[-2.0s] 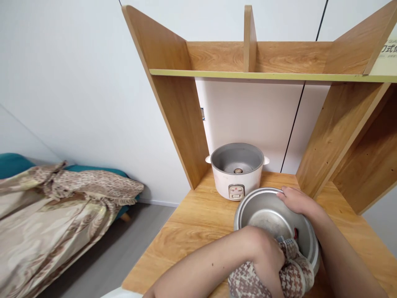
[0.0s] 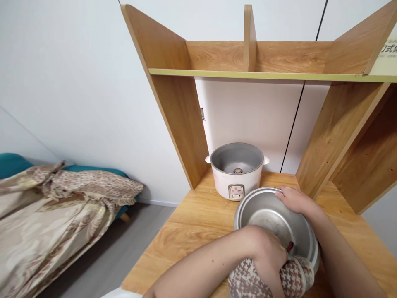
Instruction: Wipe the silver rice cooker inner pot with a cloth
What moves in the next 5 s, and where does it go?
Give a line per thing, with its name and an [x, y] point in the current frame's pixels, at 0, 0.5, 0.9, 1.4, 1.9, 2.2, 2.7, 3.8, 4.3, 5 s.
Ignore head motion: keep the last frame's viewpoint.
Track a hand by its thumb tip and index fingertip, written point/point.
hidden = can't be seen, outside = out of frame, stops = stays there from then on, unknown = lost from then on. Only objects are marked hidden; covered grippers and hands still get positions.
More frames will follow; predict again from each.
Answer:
right hand: [276, 192]/[279, 196] [276, 192]/[279, 195] [276, 192]/[279, 196] [276, 192]/[279, 196] [276, 192]/[279, 195] [276, 191]/[279, 195] [276, 192]/[279, 195] [277, 194]/[281, 198] [280, 203]/[283, 200] [277, 194]/[281, 197]

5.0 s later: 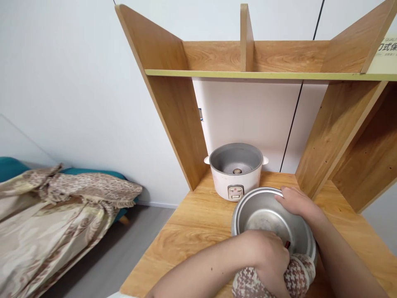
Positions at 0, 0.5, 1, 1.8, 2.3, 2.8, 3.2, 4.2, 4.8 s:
brown and white houndstooth cloth: [290, 277] [292, 272] [293, 261] [293, 258] [293, 254] [296, 262] [293, 253] [290, 257] [291, 267]
left hand: outside/[275, 269] outside/[272, 277] [273, 293]/[268, 285] [275, 279]/[271, 272] [275, 280]/[270, 274] [276, 279]/[270, 271] [277, 279]/[269, 274] [270, 278]/[264, 277] outside/[273, 270]

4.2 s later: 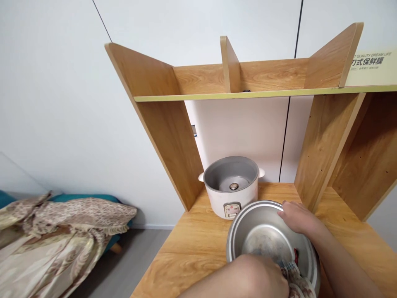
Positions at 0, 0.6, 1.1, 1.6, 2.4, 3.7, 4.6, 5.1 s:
brown and white houndstooth cloth: [297, 283] [298, 296] outside outside outside outside stops
left hand: outside outside outside outside outside outside/[285, 297] outside outside

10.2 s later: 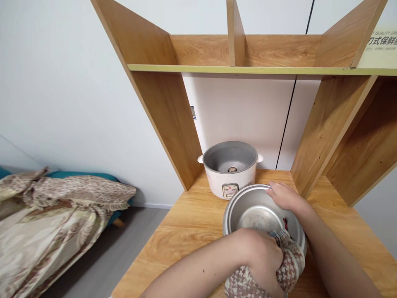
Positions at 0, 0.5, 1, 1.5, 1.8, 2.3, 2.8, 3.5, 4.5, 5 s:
left hand: outside/[268, 271] outside/[270, 277] outside/[269, 271] outside/[267, 276] outside/[264, 279] outside/[261, 276] outside/[264, 270] outside/[267, 269] outside/[271, 267] outside/[271, 267]

